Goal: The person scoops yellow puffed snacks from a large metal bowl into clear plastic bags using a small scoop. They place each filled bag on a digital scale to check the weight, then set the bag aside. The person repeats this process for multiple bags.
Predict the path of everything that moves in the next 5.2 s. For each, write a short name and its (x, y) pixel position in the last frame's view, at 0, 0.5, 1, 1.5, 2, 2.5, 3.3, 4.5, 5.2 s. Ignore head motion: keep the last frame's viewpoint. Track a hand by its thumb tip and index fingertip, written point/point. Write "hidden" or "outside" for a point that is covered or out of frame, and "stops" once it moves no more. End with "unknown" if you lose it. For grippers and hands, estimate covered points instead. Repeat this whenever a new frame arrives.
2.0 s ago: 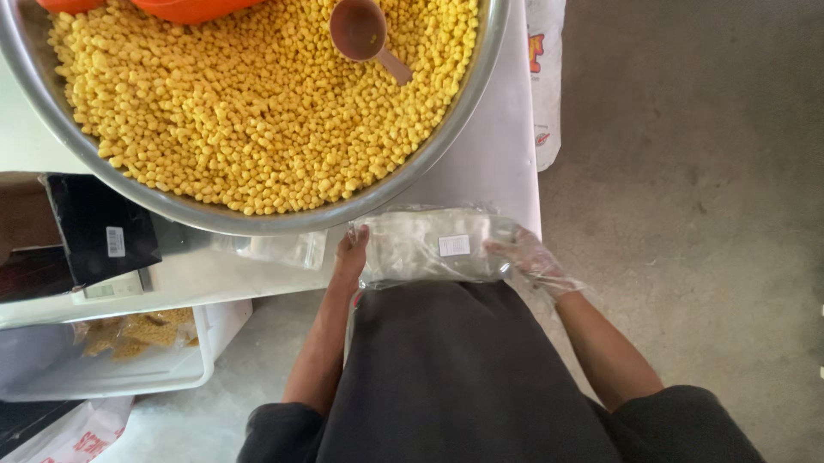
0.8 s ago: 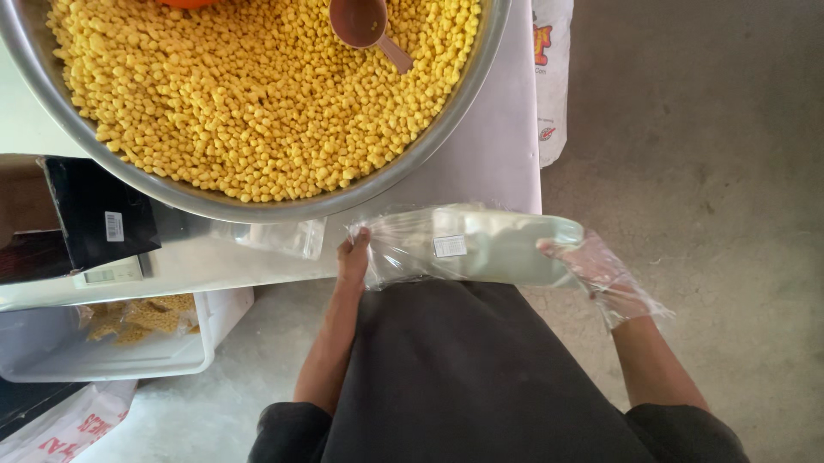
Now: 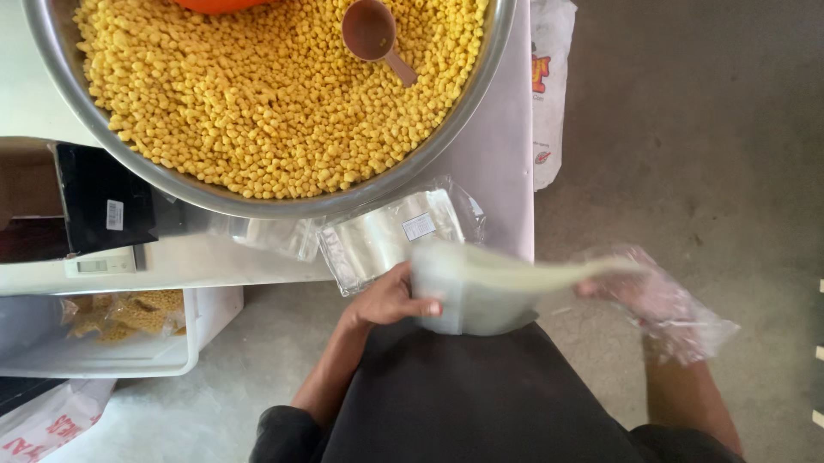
clear plastic wrapper with white label: (399, 233) (399, 233) (399, 233) (399, 233) (399, 233) (399, 233) (403, 232) (336, 295) (160, 453)
whitish stack of plastic bags: (496, 283) (419, 274) (405, 283) (165, 322) outside outside stops
shiny stack of clear plastic bags: (393, 235) (393, 235) (393, 235) (393, 235) (393, 235) (393, 235) (400, 234) (391, 276) (409, 262)
left hand: (438, 312)/(449, 250) (413, 277)/(400, 244) (402, 305)/(399, 262) (79, 395)/(47, 353) outside outside (357, 245)/(350, 238) (232, 330)/(233, 310) outside
right hand: (588, 284)/(572, 271) (447, 277)/(460, 210) (411, 296)/(399, 249) (381, 273)/(378, 236) (373, 295)/(379, 279) (394, 312)/(403, 301) (441, 218)/(462, 202) (447, 264)/(426, 248) (459, 246)/(450, 239)

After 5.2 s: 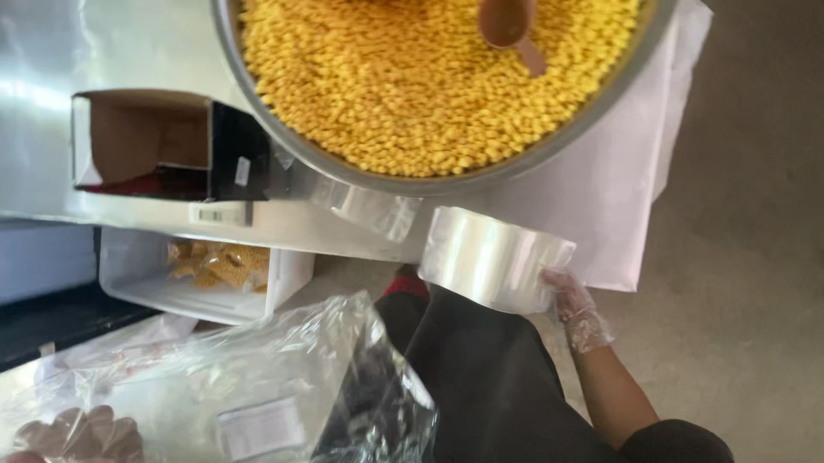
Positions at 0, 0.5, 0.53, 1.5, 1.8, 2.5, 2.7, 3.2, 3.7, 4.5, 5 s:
clear plastic wrapper with white label: (245, 392) (227, 388) (225, 384) outside hidden hidden hidden hidden hidden hidden hidden
shiny stack of clear plastic bags: (496, 260) (352, 217) (349, 210) (342, 194) stops
single clear plastic snack bag: hidden hidden hidden hidden hidden hidden hidden (358, 203) (317, 254) (324, 263) (367, 249)
left hand: (51, 397)/(76, 376) (86, 403)/(111, 383) (104, 403)/(114, 385) outside (373, 232)/(364, 211) (394, 227)/(370, 181) (395, 227)/(376, 190) (366, 218)/(369, 213) (315, 248)/(326, 250) (359, 284)/(352, 283) (346, 261)/(334, 256)
right hand: (550, 252)/(538, 244) (407, 218)/(402, 216) (403, 218)/(403, 216) (454, 252)/(472, 243) (445, 269)/(453, 265) (433, 248)/(436, 243) (431, 243)/(435, 239) (413, 247)/(422, 238) (332, 249)/(340, 233) (369, 270)/(363, 268) (394, 264)/(400, 276)

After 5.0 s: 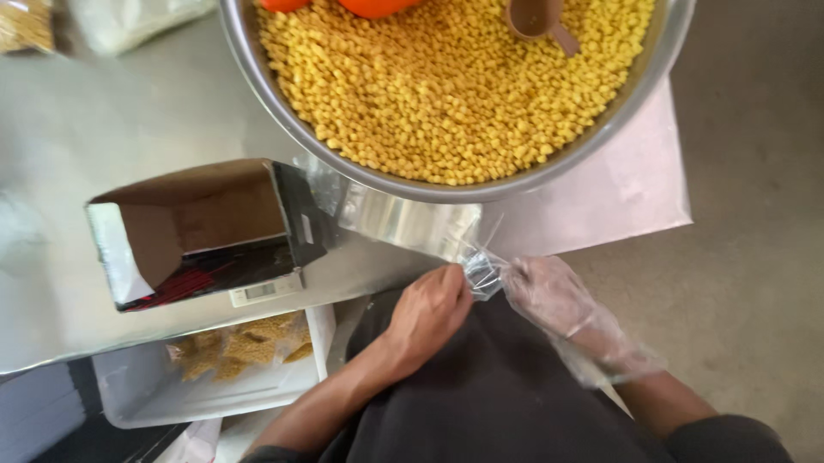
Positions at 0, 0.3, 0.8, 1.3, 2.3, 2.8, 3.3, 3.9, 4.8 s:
single clear plastic snack bag: (474, 264) (460, 259) (452, 256) (447, 260) (482, 280) (505, 259) (412, 200) (418, 153) (447, 39)
small brown round scoop: (533, 14) (533, 14) (533, 14) (533, 14) (533, 14) (533, 14) (503, 58) (484, 19) outside
left hand: (462, 282)/(452, 281) (488, 293)/(478, 291) (478, 306)/(480, 296) (467, 311)/(455, 319) (513, 328)/(549, 282) (513, 296)/(482, 226) (457, 231)/(359, 144) (456, 188)/(364, 98) (476, 67)/outside
right hand: (504, 270)/(510, 279) (490, 290)/(482, 283) (476, 277)/(464, 258) (452, 266)/(439, 254) (529, 318)/(507, 317) (588, 248)/(564, 259) (526, 65)/(539, 64) (490, 49)/(472, 4) outside

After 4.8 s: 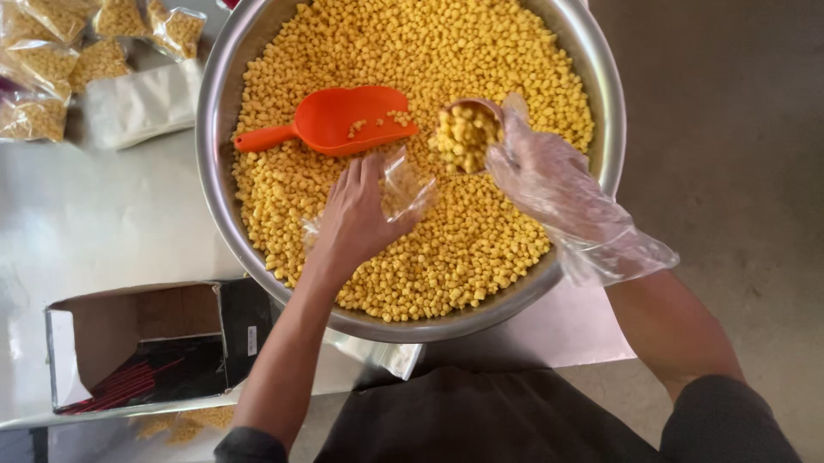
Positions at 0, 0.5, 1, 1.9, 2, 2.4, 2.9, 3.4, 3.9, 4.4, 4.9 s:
single clear plastic snack bag: (389, 195) (417, 157) (388, 164) (422, 150) (416, 154) (406, 161) (415, 154) (404, 187) (426, 170) (389, 187) (378, 187)
small brown round scoop: (470, 134) (440, 97) (467, 146) (515, 83) (502, 124) (507, 129) (513, 100) (487, 151) (478, 110) (524, 91) (436, 212)
left hand: (415, 219)/(380, 150) (439, 178)/(388, 119) (422, 191)/(362, 117) (442, 181)/(386, 109) (438, 186)/(372, 106) (419, 189)/(381, 123) (427, 181)/(386, 118) (413, 213)/(376, 149) (438, 198)/(397, 134) (422, 190)/(357, 149) (403, 209)/(351, 151)
right hand: (493, 157)/(505, 112) (476, 129)/(478, 74) (456, 143)/(456, 149) (544, 104)/(502, 82) (504, 134)/(499, 154) (527, 125)/(531, 117) (514, 123)/(529, 92) (502, 168)/(501, 129) (493, 164)/(490, 114) (528, 138)/(559, 101) (427, 234)/(419, 217)

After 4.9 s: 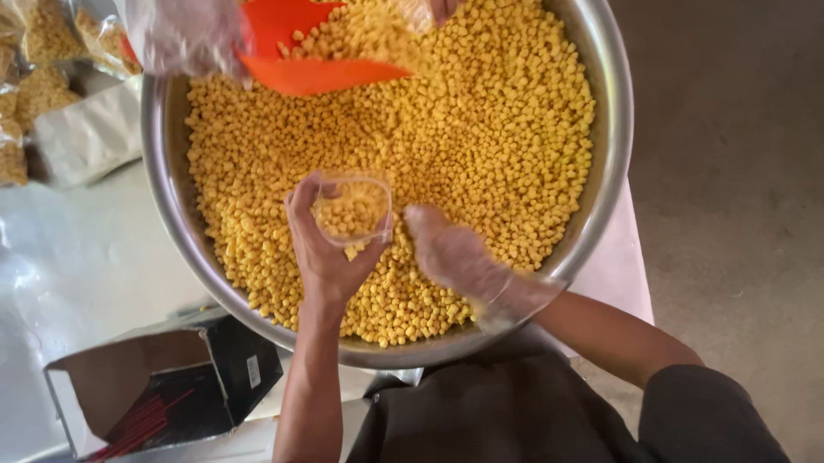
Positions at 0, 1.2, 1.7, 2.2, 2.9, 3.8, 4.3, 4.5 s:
single clear plastic snack bag: (352, 211) (383, 215) (412, 198) (413, 209) (416, 244) (430, 279) (362, 344) (318, 311)
small brown round scoop: (422, 223) (485, 150) (470, 149) (462, 150) hidden hidden hidden hidden
left hand: (385, 227)/(314, 179) (416, 225)/(325, 180) (432, 224)/(377, 166) (440, 228)/(368, 177) (452, 291)/(371, 213) (460, 284)/(415, 238) (401, 311)/(348, 251) (310, 366)/(265, 315)
right hand: (416, 247)/(407, 225) (470, 170)/(481, 169) (494, 182)/(503, 144) (477, 173)/(488, 124) (457, 263)/(455, 254) (458, 306)/(444, 253) (398, 319)/(399, 315) (372, 305)/(363, 297)

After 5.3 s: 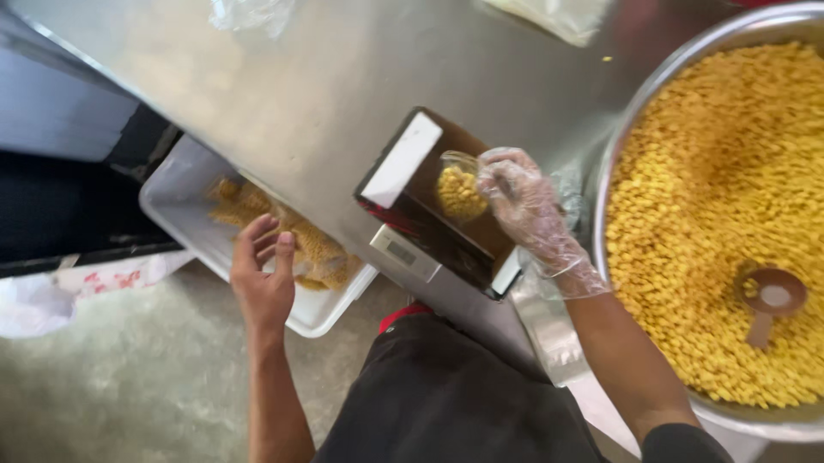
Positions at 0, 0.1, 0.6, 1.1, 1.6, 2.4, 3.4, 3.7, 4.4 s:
single clear plastic snack bag: (461, 188) (459, 190) (468, 183) (472, 182) (472, 182) (492, 195) (670, 314) (667, 313) outside
left hand: (287, 234)/(268, 217) (276, 254)/(258, 243) (332, 308)/(328, 315) (341, 300)/(347, 322) (346, 315)/(346, 327) (452, 303)/(403, 226) (717, 326)/(675, 260) (725, 317)/(676, 280) (771, 347)/outside
right hand: (479, 181)/(485, 181) (480, 180)/(484, 180) (508, 174)/(523, 152) (605, 220)/(608, 218) (557, 183)/(565, 177) (502, 211)/(512, 212) outside outside outside

